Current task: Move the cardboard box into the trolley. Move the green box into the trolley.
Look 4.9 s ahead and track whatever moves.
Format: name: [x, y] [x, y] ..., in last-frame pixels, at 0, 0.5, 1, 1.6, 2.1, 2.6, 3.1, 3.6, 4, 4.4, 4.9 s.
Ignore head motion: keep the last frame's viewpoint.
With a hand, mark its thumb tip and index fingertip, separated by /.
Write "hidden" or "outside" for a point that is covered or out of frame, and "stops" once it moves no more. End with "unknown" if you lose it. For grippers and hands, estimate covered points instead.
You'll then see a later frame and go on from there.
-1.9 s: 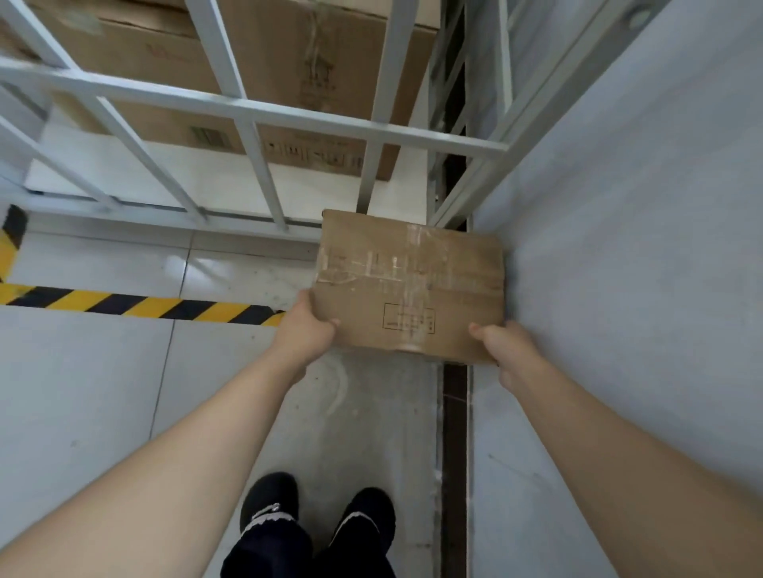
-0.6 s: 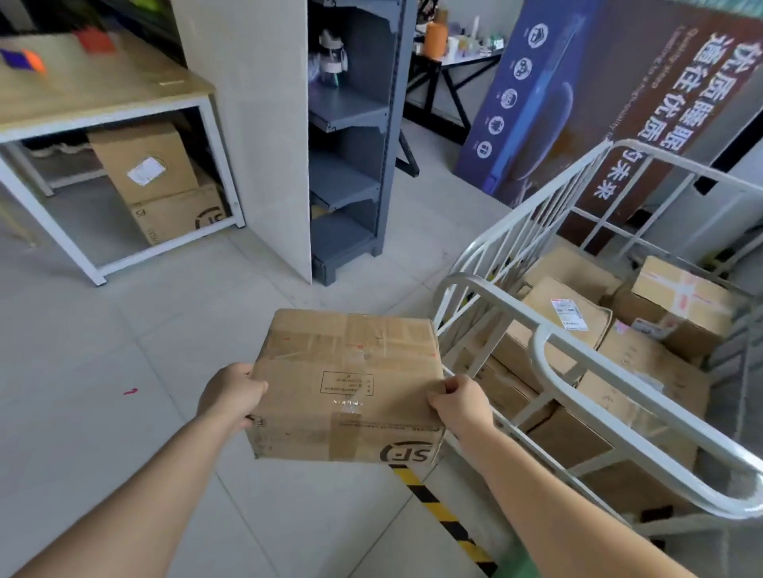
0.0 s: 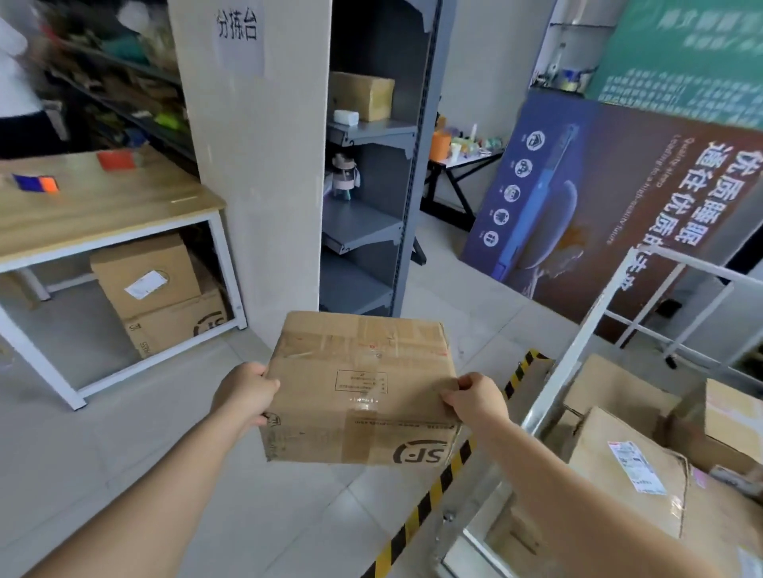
brown SF cardboard box: [362, 386] [424, 262] [531, 215] [658, 222] [708, 288] [679, 350] [650, 384] [645, 389] stops
left hand: [273, 379]/[278, 375] [366, 244]/[369, 246] [484, 197]/[484, 197] [618, 197]/[620, 196] [686, 250]/[688, 250] [666, 312]/[673, 312] [644, 349]/[650, 348] [642, 355]/[645, 358] [686, 358]/[686, 359] [748, 359]/[755, 364] [751, 370]/outside
right hand: [445, 391]/[453, 386] [485, 274]/[489, 274] [584, 232]/[590, 234] [701, 246]/[711, 248] [744, 311]/[736, 318] [679, 368]/[677, 373] [636, 392]/[635, 393] [640, 390]/[634, 405] [666, 380]/[663, 394] [703, 361]/[694, 369] [684, 357]/[692, 382]

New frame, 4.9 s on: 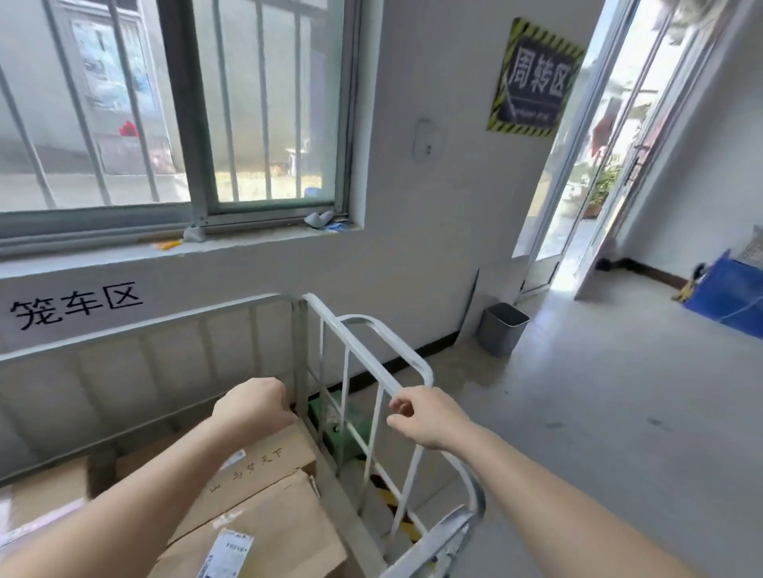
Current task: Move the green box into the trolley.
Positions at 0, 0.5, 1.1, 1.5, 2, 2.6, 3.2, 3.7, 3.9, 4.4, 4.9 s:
green printed box: [343, 427] [343, 427] [343, 427] [343, 427] [343, 427] [343, 427] [343, 427] [343, 427] [341, 416] [368, 418] [432, 402]
left hand: [291, 412]/[278, 408] [452, 352]/[440, 349] [535, 302]/[522, 299] [512, 292]/[499, 291] [449, 294]/[442, 297] [403, 305]/[399, 313] [390, 353]/[389, 361] [374, 394]/[371, 407] [366, 414]/[365, 428] [391, 421]/[388, 429] [464, 395]/[463, 398]
right hand: [388, 415]/[389, 406] [551, 370]/[545, 364] [617, 313]/[611, 310] [569, 288]/[564, 288] [477, 275]/[471, 277] [407, 279]/[401, 282] [372, 317]/[367, 321] [351, 366]/[350, 367] [347, 385]/[339, 386] [357, 387]/[352, 392] [407, 370]/[400, 378]

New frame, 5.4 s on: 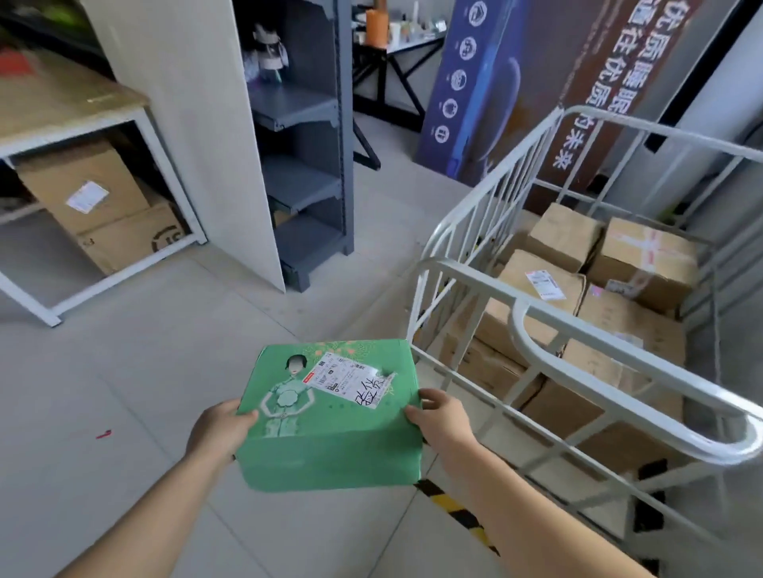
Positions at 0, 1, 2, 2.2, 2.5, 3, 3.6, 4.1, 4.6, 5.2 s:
green printed box: [331, 411] [344, 119] [524, 79] [568, 89] [626, 119] [673, 228] [631, 315] stops
left hand: [257, 415]/[256, 416] [281, 89]/[285, 87] [483, 36]/[486, 34] [529, 42]/[533, 41] [593, 64]/[601, 66] [647, 164]/[667, 167] [623, 253]/[643, 263] [609, 259]/[624, 263] [532, 247]/[528, 252] [508, 257]/[506, 266]
right hand: [406, 407]/[416, 389] [392, 95]/[402, 94] [553, 55]/[568, 59] [592, 62]/[609, 66] [638, 89]/[655, 91] [669, 205]/[689, 215] [615, 301]/[630, 319] [593, 297]/[601, 318] [495, 297]/[481, 301] [471, 323]/[454, 322]

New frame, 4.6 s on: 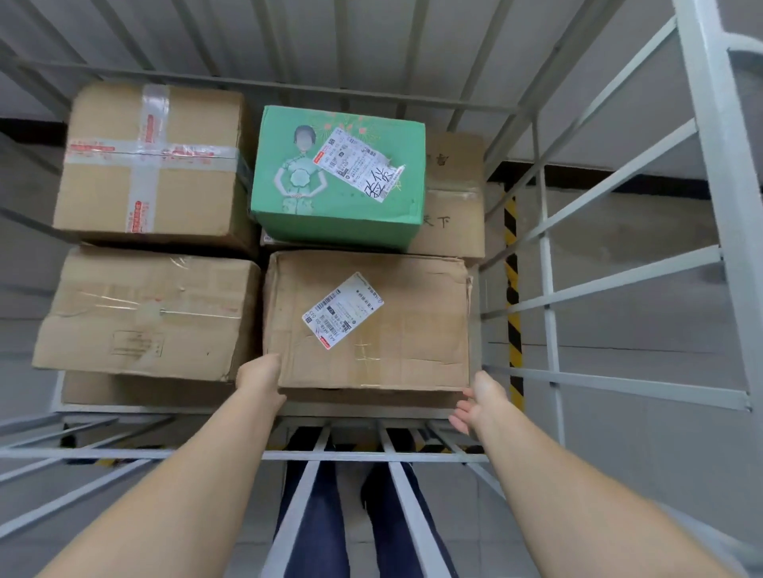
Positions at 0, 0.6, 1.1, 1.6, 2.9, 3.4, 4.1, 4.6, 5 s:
left hand: [278, 360]/[274, 362] [269, 391]/[282, 385] unknown
right hand: [475, 375]/[462, 393] [473, 387]/[464, 410] unknown

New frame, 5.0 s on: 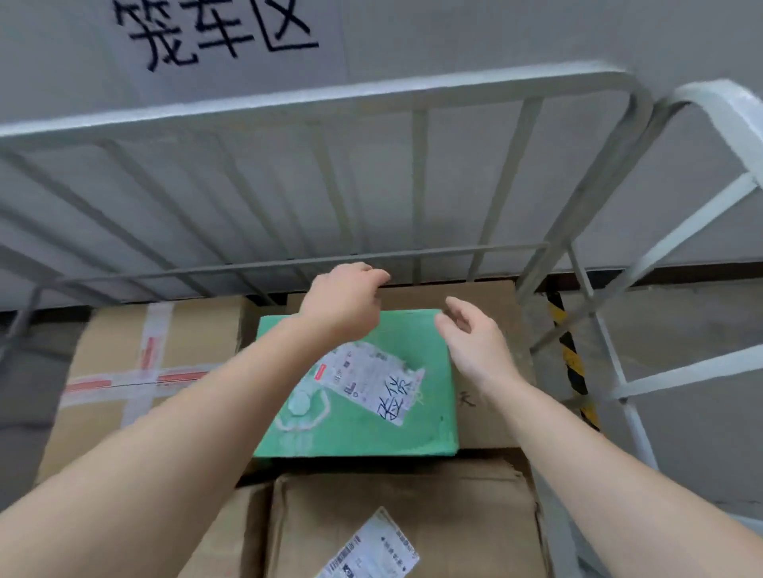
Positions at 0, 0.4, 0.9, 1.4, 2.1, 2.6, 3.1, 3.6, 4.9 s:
left hand: [374, 295]/[386, 275] [268, 345]/[269, 295] [116, 409]/[76, 351] [21, 472]/[32, 452] [96, 473]/[108, 474] [75, 500]/[97, 491] [42, 554]/outside outside [86, 491]/[83, 465]
right hand: [437, 317]/[447, 297] [347, 323]/[377, 293] [158, 378]/[178, 347] [79, 402]/[88, 375] [90, 448]/[96, 432] [89, 470]/[90, 457] [86, 525]/[92, 529] [88, 519]/[86, 530] [81, 475]/[91, 459]

